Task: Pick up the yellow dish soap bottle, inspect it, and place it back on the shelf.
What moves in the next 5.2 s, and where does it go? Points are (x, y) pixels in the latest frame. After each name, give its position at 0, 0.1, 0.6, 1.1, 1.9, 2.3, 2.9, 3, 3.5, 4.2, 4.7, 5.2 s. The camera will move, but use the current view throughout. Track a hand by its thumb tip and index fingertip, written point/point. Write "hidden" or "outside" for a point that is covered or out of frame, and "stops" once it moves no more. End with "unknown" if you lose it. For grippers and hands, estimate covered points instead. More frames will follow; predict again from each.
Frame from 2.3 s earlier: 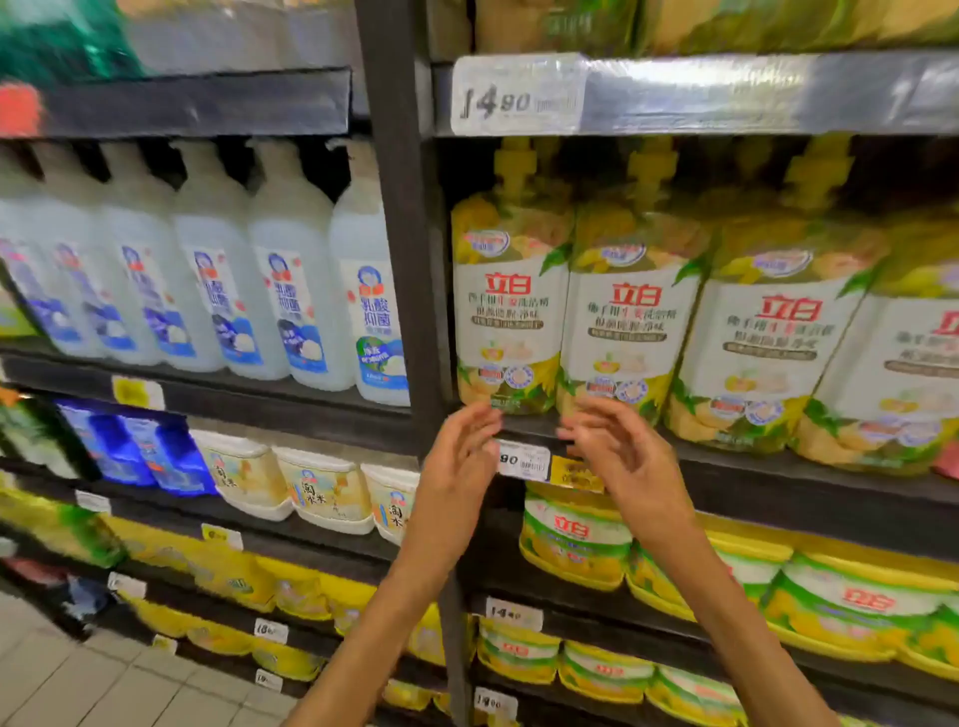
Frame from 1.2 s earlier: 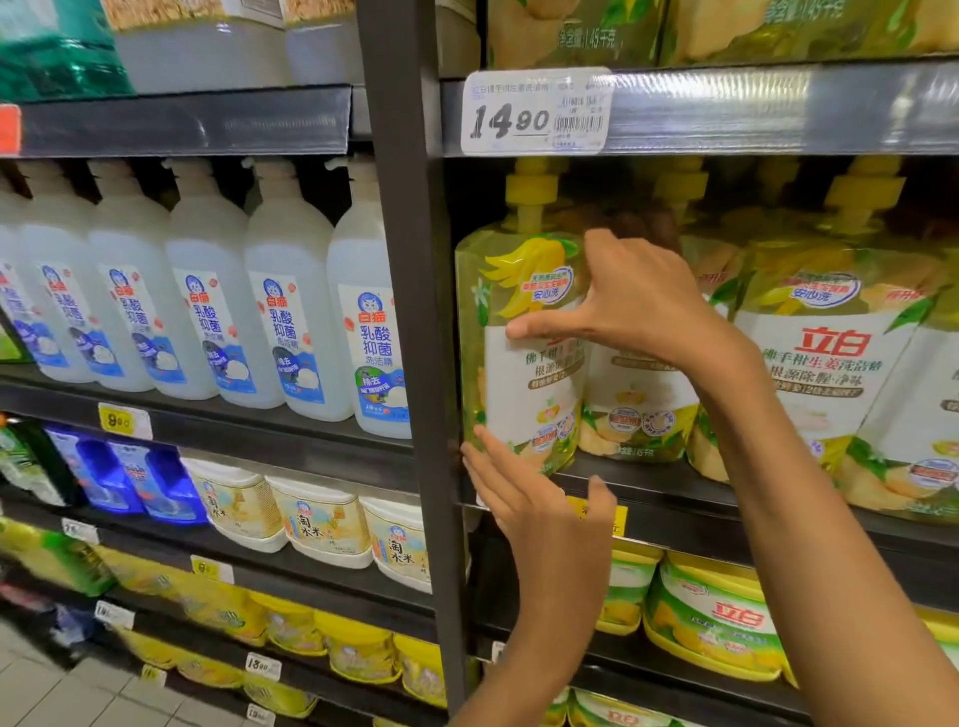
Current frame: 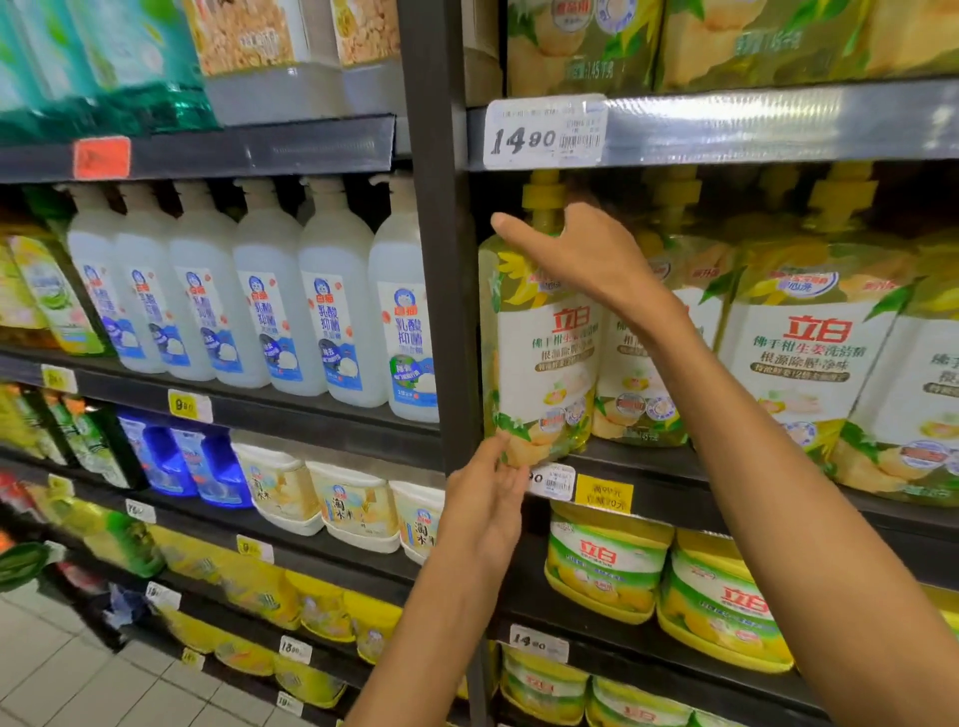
yellow dish soap pump bottle: (541, 337) (542, 341) (545, 416) (543, 487) (554, 520) (564, 465) (610, 489) (606, 496) (617, 506) (608, 490) (611, 480) (615, 499)
left hand: (514, 438)/(522, 438) (519, 443)/(526, 443) (499, 499)/(532, 486) (461, 543)/(522, 531) (474, 573)/(524, 554) (444, 508)/(499, 487) (598, 564)/(565, 486) (595, 577)/(576, 511) (592, 556)/(583, 517) (540, 485)/(580, 488) (604, 543)/(599, 492) (526, 495)/(592, 500)
right hand: (494, 213)/(548, 254) (496, 208)/(548, 254) (513, 251)/(522, 281) (574, 367)/(592, 319) (609, 417)/(635, 352) (654, 383)/(632, 370) (665, 357)/(638, 356) (666, 370)/(646, 353) (632, 407)/(635, 385) (651, 401)/(600, 379) (643, 410)/(669, 368) (675, 371)/(616, 372)

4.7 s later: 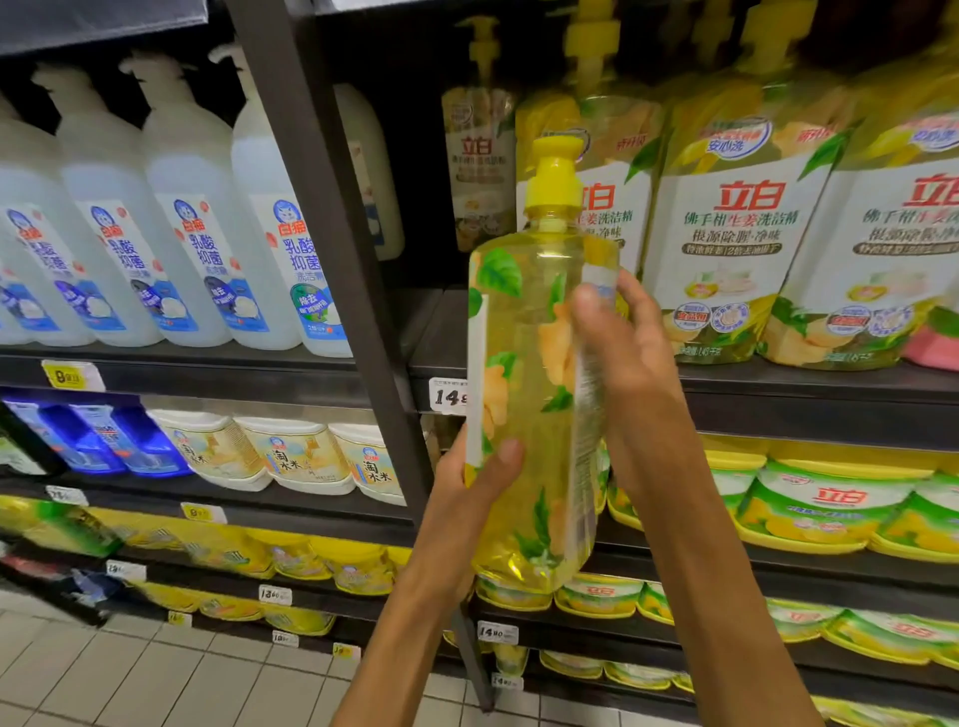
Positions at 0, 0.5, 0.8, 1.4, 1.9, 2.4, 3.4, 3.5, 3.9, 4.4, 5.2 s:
yellow dish soap pump bottle: (538, 393) (544, 412) (532, 421) (540, 401) (523, 411) (533, 398) (517, 396) (510, 398) (505, 393) (515, 401) (500, 354)
left hand: (531, 460)/(533, 408) (449, 422)/(526, 416) (465, 456)/(533, 435) (469, 412)/(528, 396) (446, 447)/(506, 435) (516, 470)/(495, 410) (494, 468)/(493, 410) (478, 464)/(489, 410) (435, 433)/(496, 411) (435, 426)/(508, 392) (494, 418)/(482, 367)
right hand: (562, 309)/(596, 262) (595, 260)/(539, 274) (602, 261)/(524, 277) (536, 326)/(541, 267) (599, 285)/(537, 287) (566, 312)/(548, 294) (544, 313)/(554, 233) (533, 295)/(546, 227) (528, 257)/(510, 251) (519, 263)/(491, 275) (501, 201)/(479, 216)

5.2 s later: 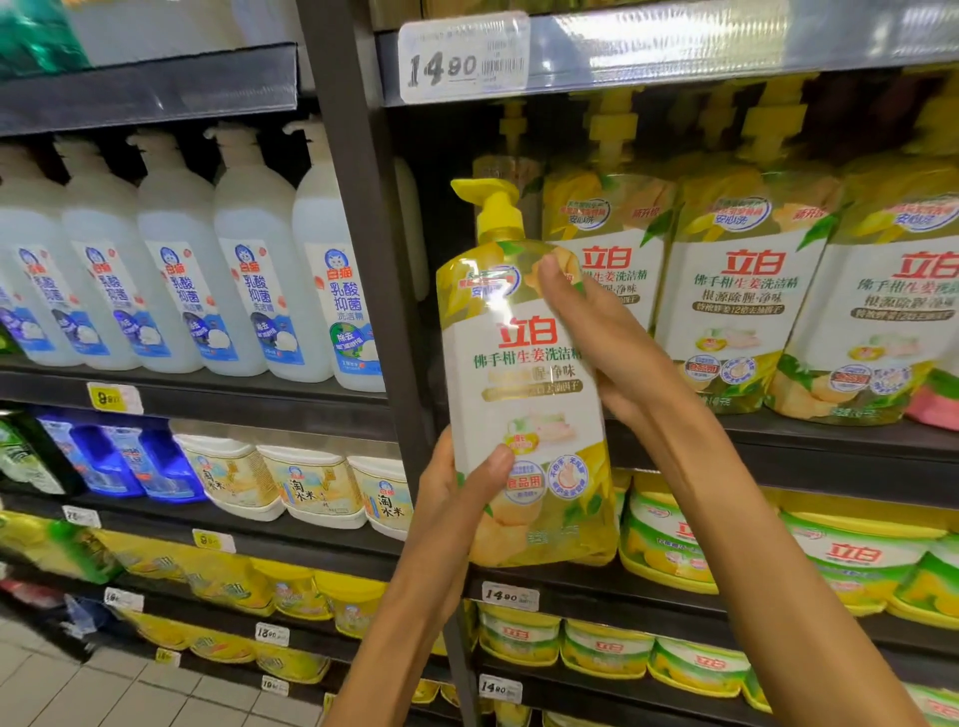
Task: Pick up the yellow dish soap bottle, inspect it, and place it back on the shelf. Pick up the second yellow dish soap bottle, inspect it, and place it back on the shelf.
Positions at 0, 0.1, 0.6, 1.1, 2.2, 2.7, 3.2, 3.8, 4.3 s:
yellow dish soap pump bottle: (526, 393) (524, 379) (491, 335) (494, 314) (472, 288) (475, 277) stops
yellow dish soap pump bottle: (607, 262) (607, 262) (607, 262) (607, 262) (607, 262) (607, 262) (595, 262) (599, 287) (602, 294)
left hand: (521, 452)/(507, 405) (533, 445)/(504, 394) (512, 404)/(461, 349) (509, 380)/(465, 335) (525, 350)/(423, 314) (522, 335)/(424, 296) (519, 332)/(431, 290) (595, 355)/(530, 313) (603, 361)/(548, 321)
right hand: (532, 259)/(509, 269) (532, 251)/(515, 257) (519, 215)/(492, 222) (504, 191)/(488, 229) (481, 213)/(513, 225) (611, 185)/(676, 205) (592, 235)/(630, 212) (569, 236)/(638, 213) (575, 226)/(641, 161)

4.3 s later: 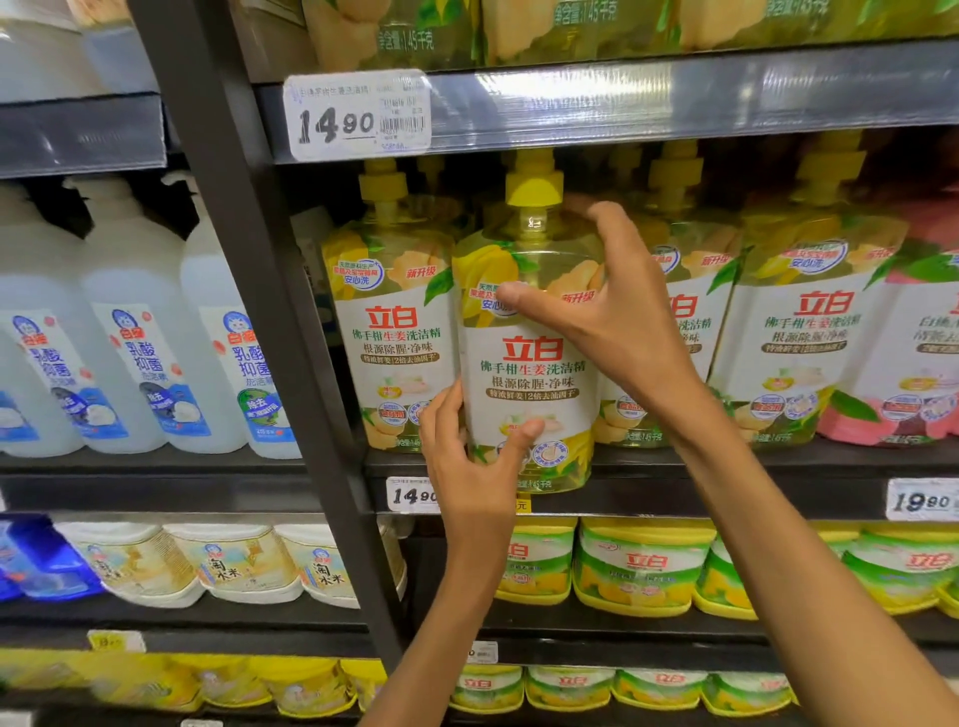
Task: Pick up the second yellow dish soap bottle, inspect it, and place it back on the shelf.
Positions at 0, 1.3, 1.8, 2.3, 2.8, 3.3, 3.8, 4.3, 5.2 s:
yellow dish soap pump bottle: (530, 352) (568, 519) (543, 641) (549, 708) (584, 653) (566, 625) (558, 603) (569, 640) (594, 652)
left hand: (538, 418)/(479, 375) (556, 562)/(553, 524) (464, 662)/(525, 631) (471, 708)/(540, 681) (503, 645)/(575, 636) (503, 637)/(550, 579) (460, 583)/(533, 546) (456, 614)/(561, 607) (481, 696)/(553, 622)
right hand: (496, 285)/(557, 214) (581, 373)/(556, 360) (595, 449)/(536, 455) (615, 506)/(573, 538) (633, 502)/(618, 455) (601, 520)/(594, 472) (677, 470)/(599, 446) (648, 503)/(613, 445) (626, 492)/(640, 452)

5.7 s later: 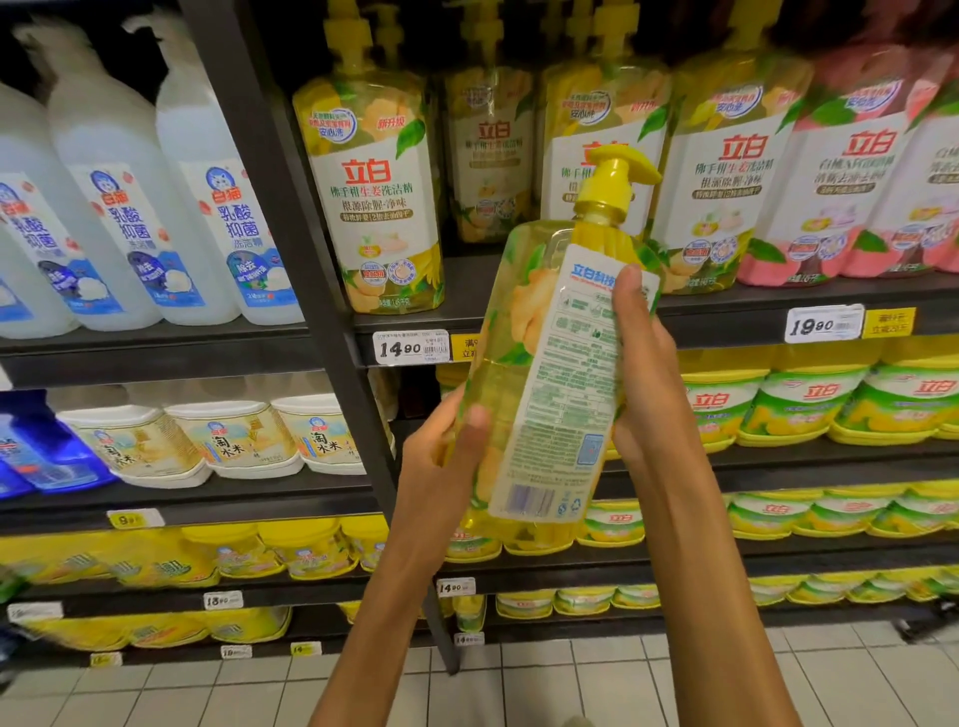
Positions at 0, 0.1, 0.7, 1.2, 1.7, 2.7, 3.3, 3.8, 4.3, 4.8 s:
yellow dish soap pump bottle: (557, 375) (555, 375) (536, 369) (543, 386) (565, 365) (550, 361) (548, 350) (521, 339) (524, 318) (530, 302)
left hand: (484, 399)/(511, 374) (452, 390)/(512, 396) (484, 385)/(520, 392) (504, 401)/(533, 401) (556, 440)/(516, 372) (535, 423)/(521, 388) (509, 379)/(512, 344) (448, 329)/(505, 320) (488, 368)/(502, 335) (510, 346)/(501, 309)
right hand: (622, 274)/(572, 280) (634, 271)/(568, 281) (551, 274)/(550, 274) (588, 303)/(550, 300) (619, 280)/(603, 276) (592, 244)/(579, 240) (622, 221)/(573, 226) (557, 255)/(521, 258) (545, 253)/(535, 235) (557, 207)/(540, 206)

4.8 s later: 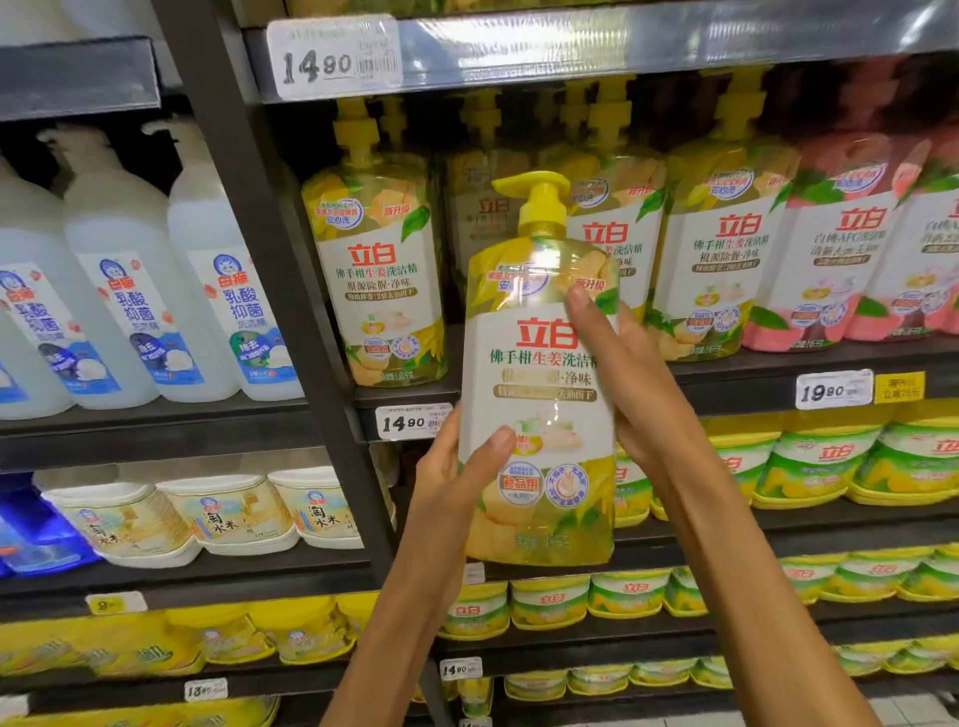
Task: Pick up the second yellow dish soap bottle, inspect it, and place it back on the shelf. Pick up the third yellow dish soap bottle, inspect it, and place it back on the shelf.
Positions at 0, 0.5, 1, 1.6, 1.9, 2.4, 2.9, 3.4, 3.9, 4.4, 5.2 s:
yellow dish soap pump bottle: (539, 387) (513, 299) (495, 278) (493, 274) (491, 269) (493, 268) (493, 260) stops
yellow dish soap pump bottle: (605, 237) (605, 237) (605, 237) (605, 237) (605, 237) (605, 237) (605, 237) (605, 237) (605, 237) (605, 237) (617, 259)
left hand: (521, 438)/(509, 392) (495, 344)/(469, 313) (479, 318)/(432, 288) (476, 332)/(441, 304) (470, 332)/(432, 304) (517, 349)/(432, 300) (509, 351)/(438, 302) (517, 349)/(444, 302) (503, 354)/(444, 293) (528, 338)/(511, 289) (605, 323)/(547, 275)
right hand: (564, 295)/(545, 287) (526, 222)/(529, 219) (506, 206)/(537, 195) (508, 224)/(554, 175) (502, 225)/(563, 166) (506, 230)/(560, 174) (496, 245)/(557, 182) (499, 243)/(555, 185) (496, 244)/(549, 195) (620, 167)/(666, 172) (601, 200)/(692, 172)

